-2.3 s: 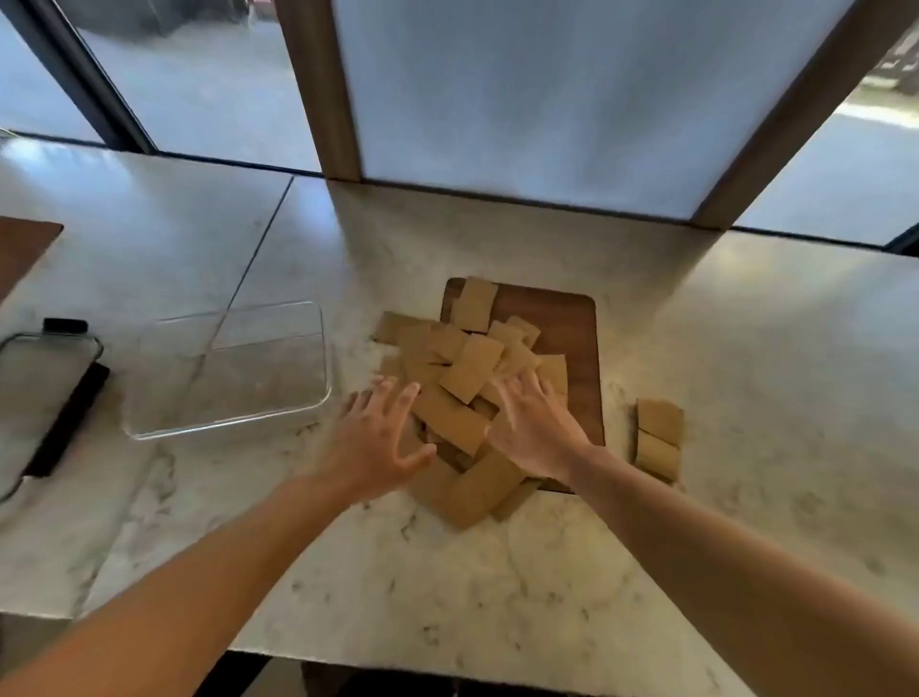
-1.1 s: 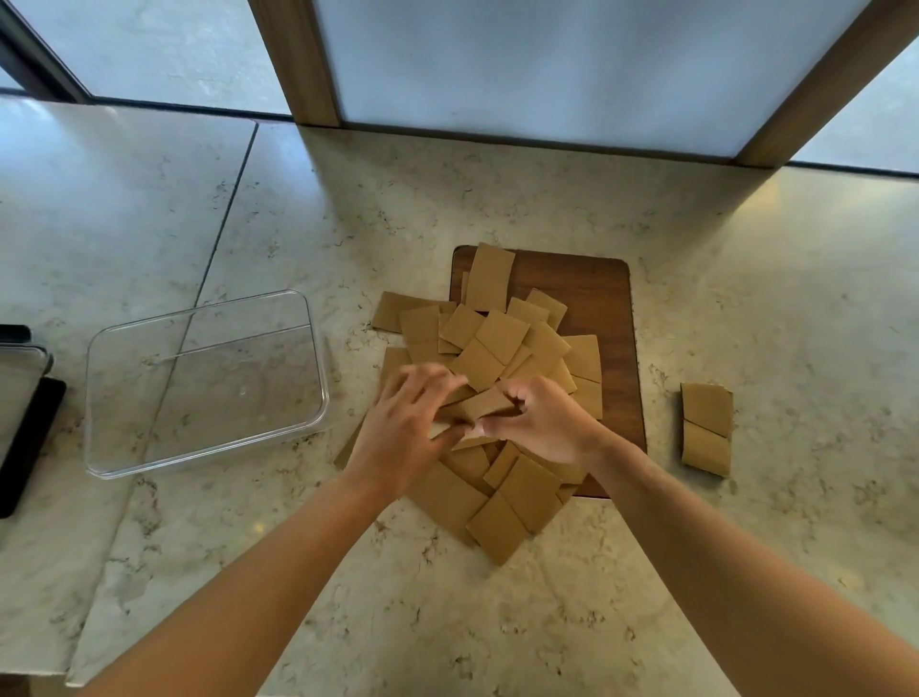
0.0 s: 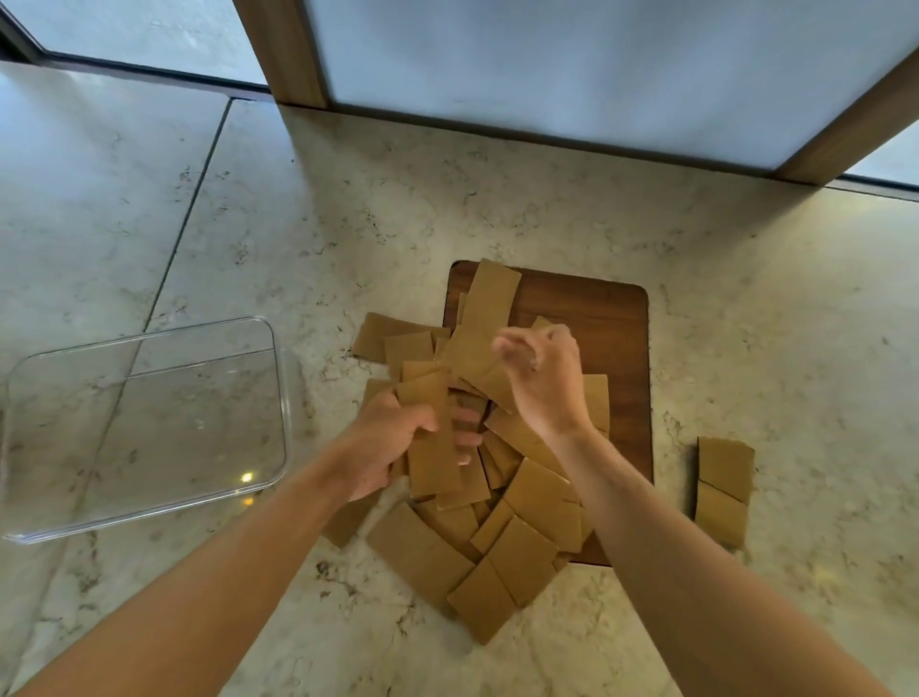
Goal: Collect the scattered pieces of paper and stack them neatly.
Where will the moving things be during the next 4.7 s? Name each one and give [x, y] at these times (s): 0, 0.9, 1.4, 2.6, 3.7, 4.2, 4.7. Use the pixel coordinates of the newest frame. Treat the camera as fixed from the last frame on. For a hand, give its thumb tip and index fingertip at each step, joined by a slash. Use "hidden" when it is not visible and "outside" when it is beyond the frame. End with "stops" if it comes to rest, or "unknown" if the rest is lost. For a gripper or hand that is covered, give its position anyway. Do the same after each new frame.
stack of brown paper sleeves: [429, 434] [385, 418] [422, 397] [511, 491] [473, 565] [406, 535] [345, 526]
left hand: [442, 418]/[461, 403] [392, 375]/[379, 341] [439, 362]/[433, 335] [539, 489]/[539, 433] [515, 581]/[522, 533] [440, 482]/[440, 467] [382, 499]/[380, 447]
right hand: [487, 347]/[493, 334] [459, 379]/[485, 330] [453, 369]/[451, 380] [561, 459]/[596, 414] [517, 574]/[512, 548] [550, 506]/[564, 485] [445, 457]/[479, 439]

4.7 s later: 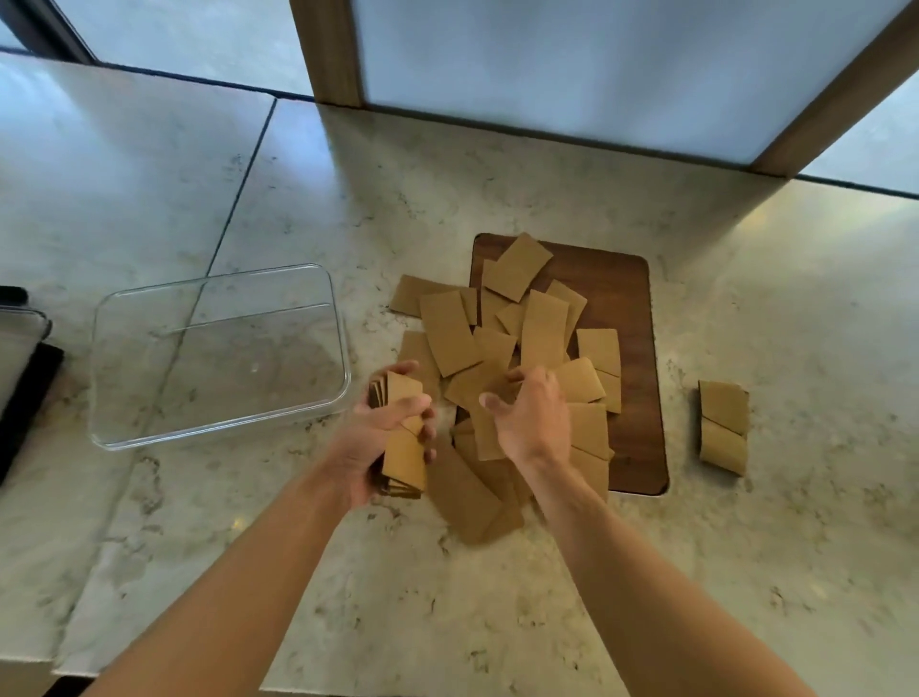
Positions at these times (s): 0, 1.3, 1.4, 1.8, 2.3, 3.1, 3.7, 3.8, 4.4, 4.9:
stack of brown paper sleeves: [401, 435] [521, 422] [497, 416] [472, 419] [507, 411] [513, 443] [527, 389] [529, 379] [545, 327] [491, 318]
brown paper sleeve: [602, 368] [602, 368] [602, 368] [602, 368] [602, 368] [602, 368] [602, 368] [602, 368] [601, 336] [600, 309]
left hand: [434, 409]/[429, 371] [555, 386]/[539, 373] [512, 390]/[511, 361] [489, 358]/[485, 360] [533, 360]/[523, 355] [517, 382]/[542, 402] [540, 358]/[520, 331] [544, 345]/[518, 313] [569, 297]/[547, 287] [508, 274]/[490, 268]
right hand: [480, 390]/[509, 378] [558, 379]/[530, 391] [560, 376]/[547, 368] [568, 387]/[557, 376] [595, 381]/[593, 358] [503, 415]/[522, 326] [611, 355]/[579, 374] [628, 344]/[614, 360] [577, 312]/[558, 319] [596, 308]/[605, 293]

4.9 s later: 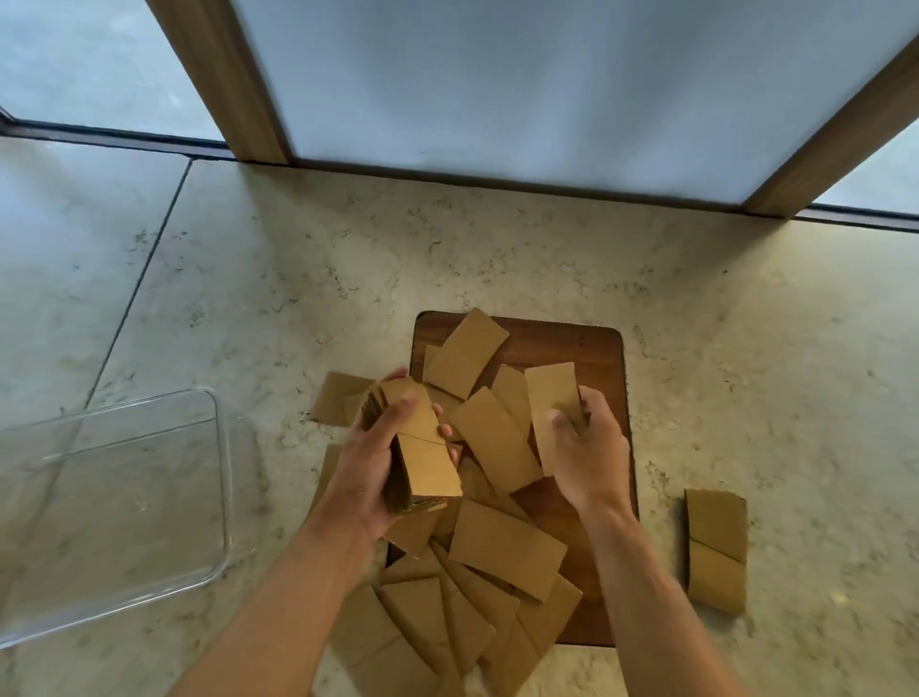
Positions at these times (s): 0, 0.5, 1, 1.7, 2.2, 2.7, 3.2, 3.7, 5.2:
stack of brown paper sleeves: [414, 447] [436, 529] [394, 454] [418, 454] [416, 456] [409, 452] [407, 448] [396, 483] [356, 434]
brown paper sleeve: [467, 352] [467, 352] [467, 352] [467, 352] [467, 352] [467, 352] [467, 352] [467, 352] [440, 388]
brown paper sleeve: [556, 414] [470, 515] hidden hidden hidden hidden hidden hidden hidden
brown paper sleeve: [513, 395] [513, 395] [513, 395] [513, 395] [513, 395] [508, 414] [512, 401] [459, 455] hidden
left hand: [426, 402]/[419, 371] [477, 460]/[504, 477] [382, 410]/[390, 391] [412, 395]/[435, 383] [435, 407]/[435, 375] [427, 425]/[415, 382] [420, 411]/[409, 382] [434, 422]/[460, 419] [339, 395]/[341, 377]
right hand: [554, 408]/[565, 385] [449, 501]/[443, 417] [462, 448]/[506, 399] [478, 430]/[467, 439] [497, 436]/[464, 434] [477, 423]/[550, 397] [482, 409]/[549, 383] [464, 472]/[442, 438] [422, 403]/[471, 378]

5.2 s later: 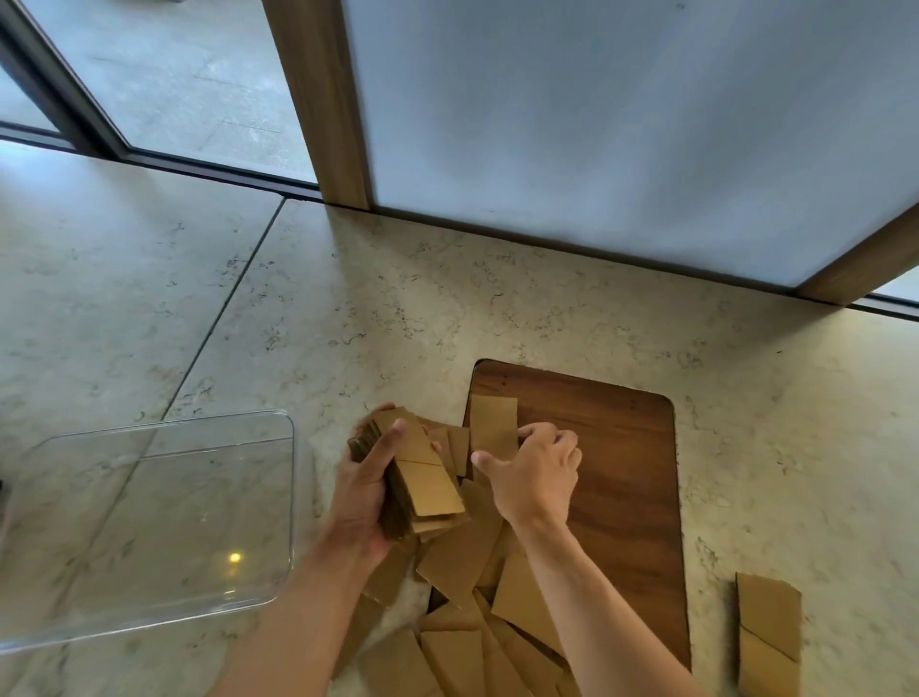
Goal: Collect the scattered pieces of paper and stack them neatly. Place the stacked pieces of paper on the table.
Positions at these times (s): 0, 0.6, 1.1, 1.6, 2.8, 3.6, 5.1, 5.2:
stack of brown paper sleeves: [416, 471] [435, 520] [531, 436] [582, 414] [750, 595] [790, 628] [788, 658] [788, 663]
brown paper sleeve: [492, 434] [448, 503] hidden hidden hidden hidden hidden hidden
left hand: [409, 431]/[405, 413] [444, 471]/[481, 487] [542, 444]/[531, 383] [561, 393]/[563, 373] [824, 462]/[754, 469] [762, 549]/[722, 566] outside/[814, 567] [914, 614]/[806, 580]
right hand: [475, 447]/[524, 428] [428, 495]/[450, 422] [553, 481]/[534, 453] [629, 405]/[630, 384] [752, 612]/[760, 577] [812, 634]/[807, 621] outside outside

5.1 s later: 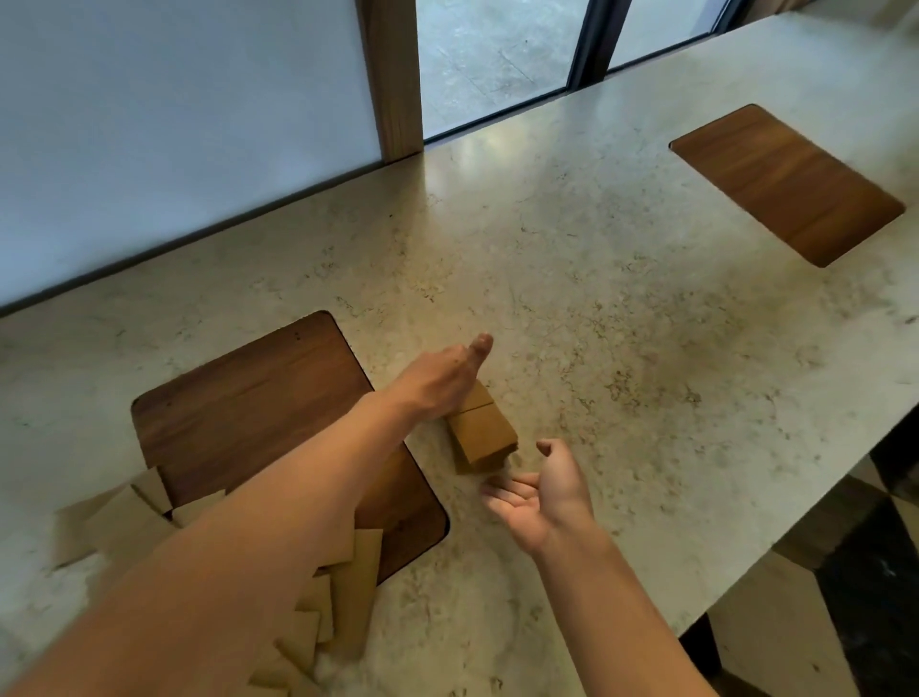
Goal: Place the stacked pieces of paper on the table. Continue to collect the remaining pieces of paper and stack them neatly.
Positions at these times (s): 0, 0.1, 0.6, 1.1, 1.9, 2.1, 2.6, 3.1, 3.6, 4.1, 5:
stack of brown paper sleeves: [304, 544] [304, 544] [304, 544] [304, 544] [304, 544] [292, 541] [192, 640] [166, 673] [171, 673] outside outside
left hand: [489, 334]/[469, 354] [491, 342]/[469, 367] [489, 349]/[467, 353] [480, 347]/[460, 352] [260, 485]/[276, 507] [203, 584]/[218, 602] [201, 594]/[277, 624] [163, 635]/[175, 624] [165, 620]/[203, 609] [95, 679]/[151, 654] outside
right hand: [530, 442]/[498, 470] [530, 439]/[497, 471] [534, 425]/[520, 462] [538, 424]/[532, 464] [366, 513]/[358, 503] [307, 553]/[310, 494] [207, 618]/[214, 614] [270, 591]/[290, 536] [270, 652]/[281, 568] [258, 694]/[277, 636] outside

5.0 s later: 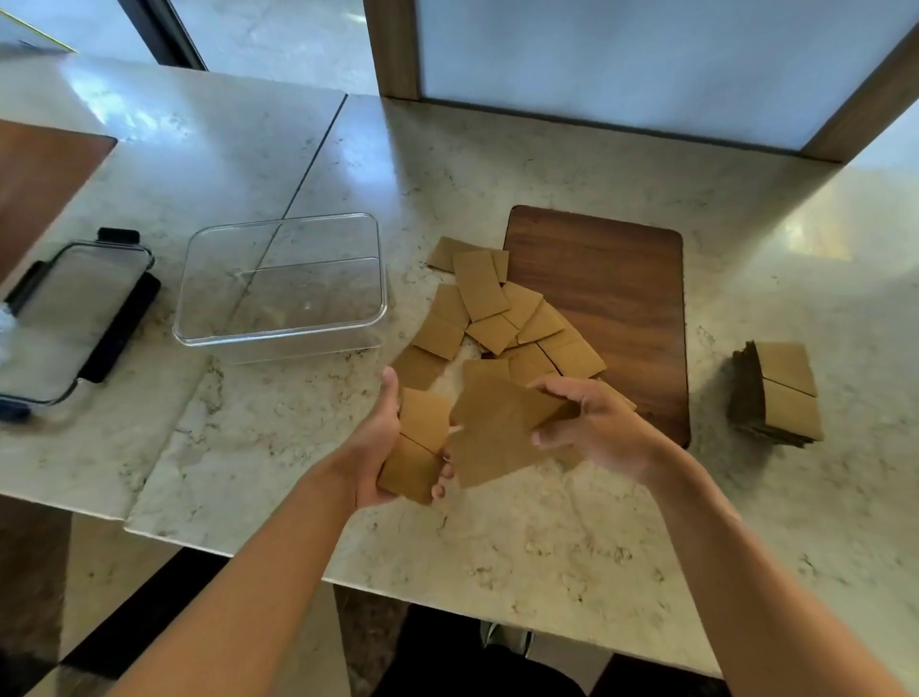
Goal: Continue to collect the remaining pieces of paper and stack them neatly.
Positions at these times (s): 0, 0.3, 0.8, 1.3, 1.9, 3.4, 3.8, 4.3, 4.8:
stack of brown paper sleeves: [416, 446] [451, 469] [437, 414] [417, 421] [457, 422] [495, 422] [522, 397] [502, 346] [479, 369]
brown paper sleeve: [601, 414] [601, 414] [601, 414] [601, 414] [601, 414] [606, 422] [527, 393] hidden hidden
brown paper sleeve: [570, 349] [570, 349] [570, 349] [570, 349] [570, 349] [570, 349] [570, 349] [582, 321] hidden
left hand: [396, 366]/[462, 434] [459, 389]/[515, 445] [437, 401]/[438, 366] [413, 372]/[421, 363] [483, 403]/[494, 361] [495, 358]/[515, 372] [530, 361]/[539, 333] [531, 306]/[518, 310] [491, 322]/[481, 325]
right hand: [529, 435]/[509, 403] [485, 444]/[464, 428] [452, 401]/[451, 396] [478, 390]/[505, 373] [522, 355]/[526, 356] [594, 409]/[635, 398] [587, 328]/[567, 335] [597, 313]/[604, 312] [535, 381]/[562, 364]

